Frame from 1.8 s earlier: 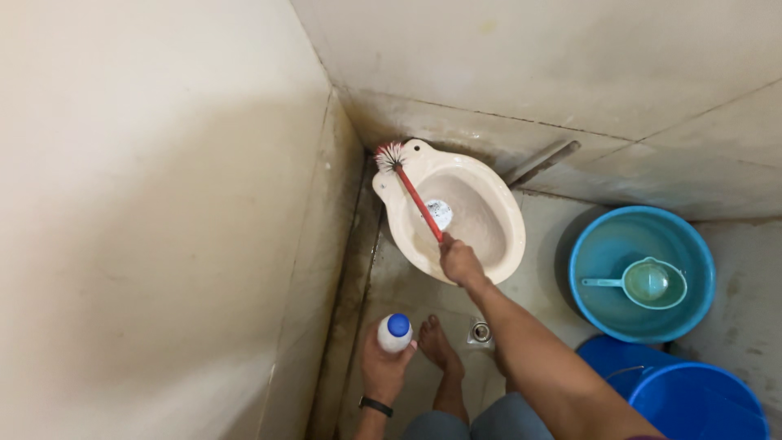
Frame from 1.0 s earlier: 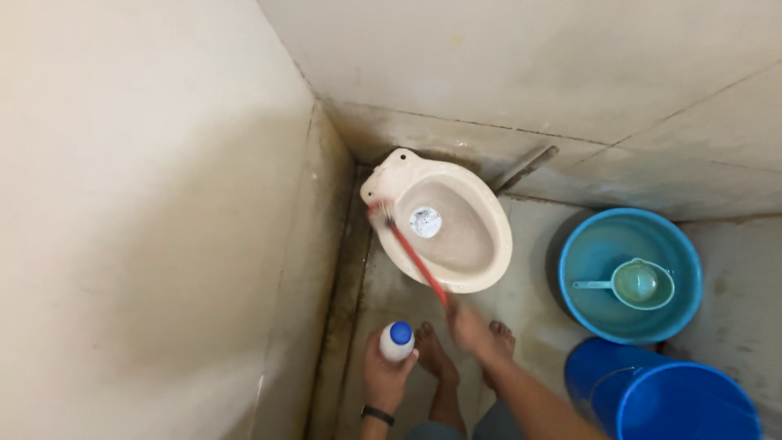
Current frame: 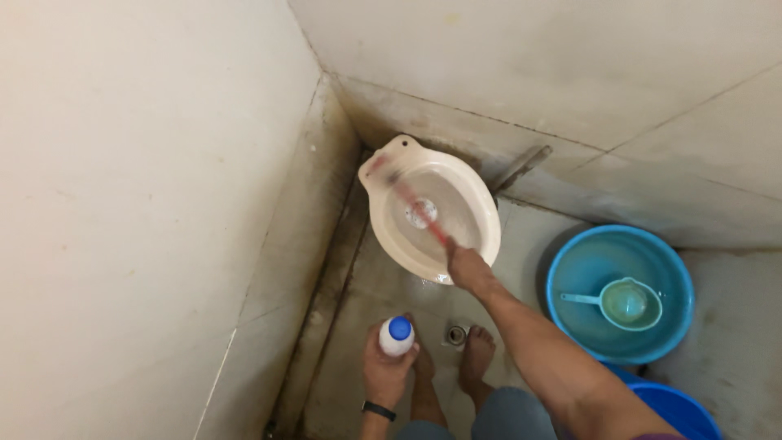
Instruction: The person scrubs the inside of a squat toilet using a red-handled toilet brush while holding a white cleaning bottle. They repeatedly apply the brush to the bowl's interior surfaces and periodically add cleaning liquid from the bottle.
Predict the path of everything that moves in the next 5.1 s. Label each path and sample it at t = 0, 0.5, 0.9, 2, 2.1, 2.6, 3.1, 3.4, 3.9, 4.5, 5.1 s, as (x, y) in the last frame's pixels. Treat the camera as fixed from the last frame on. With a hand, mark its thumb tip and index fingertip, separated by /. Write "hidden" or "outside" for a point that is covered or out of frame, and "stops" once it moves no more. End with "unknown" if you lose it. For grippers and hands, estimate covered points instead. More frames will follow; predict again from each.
red-handled toilet brush: (422, 213) (424, 195) (420, 194) (406, 185) (414, 183) (438, 234) (413, 236) (411, 237) (441, 222) (415, 225) (404, 221)
white bottle with blue cap: (396, 336) (399, 354) (399, 347) (377, 336) (377, 331) (370, 328) (372, 323) (371, 322) (372, 321) (373, 326) (370, 321)
left hand: (417, 347)/(395, 325) (419, 359)/(396, 341) (418, 352)/(394, 333) (394, 343)/(372, 319) (395, 343)/(372, 319) (388, 337)/(369, 316) (392, 334)/(373, 310) stops
right hand: (451, 247)/(450, 243) (450, 225)/(450, 222) (452, 225)/(450, 218) (438, 210)/(437, 206) (435, 209)/(439, 223) (458, 272)/(458, 260) (448, 277)/(448, 264) (447, 276)/(447, 264) (459, 277)/(460, 268) (446, 264)/(445, 254) (427, 263)/(428, 256)

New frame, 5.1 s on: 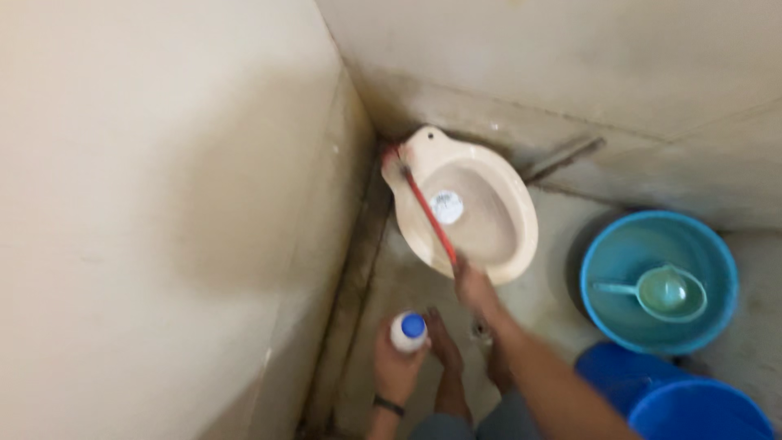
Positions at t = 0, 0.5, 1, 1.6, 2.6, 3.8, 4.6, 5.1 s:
red-handled toilet brush: (431, 220) (429, 243) (424, 252) (444, 257) (478, 205) (553, 214) (593, 255) (566, 245)
white bottle with blue cap: (408, 332) (406, 333) (407, 331) (404, 333) (432, 332) (523, 337) (503, 217) (504, 212)
left hand: (431, 343)/(407, 323) (427, 337)/(401, 317) (428, 341)/(406, 324) (424, 339)/(400, 318) (459, 336)/(429, 317) (553, 338)/(520, 319) (523, 238)/(487, 225) (516, 231)/(482, 220)
right hand: (457, 263)/(457, 255) (453, 284)/(449, 275) (462, 314)/(458, 308) (473, 319)/(473, 311) (513, 245)/(514, 250) (608, 261)/(600, 251) (653, 328)/(648, 308) (621, 301)/(616, 283)

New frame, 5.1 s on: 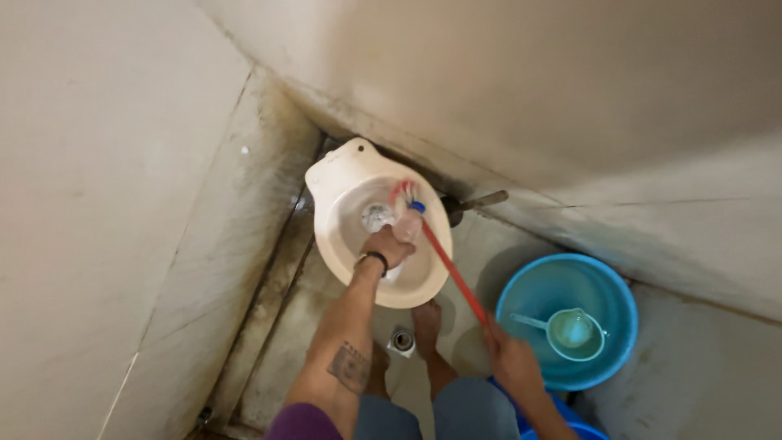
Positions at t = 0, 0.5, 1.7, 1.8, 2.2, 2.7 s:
red-handled toilet brush: (451, 268) (447, 251) (390, 270) (376, 258) (378, 247) (372, 251)
white bottle with blue cap: (407, 226) (410, 237) (293, 326) (294, 323) (298, 327) (315, 327)
left hand: (412, 247)/(387, 231) (413, 258)/(389, 232) (312, 335)/(298, 310) (311, 338)/(298, 314) (316, 340)/(302, 315) (333, 338)/(319, 312)
right hand: (487, 329)/(488, 311) (483, 311)/(485, 297) (406, 320)/(415, 311) (394, 292)/(395, 288) (394, 274)/(396, 268) (385, 284)/(383, 284)

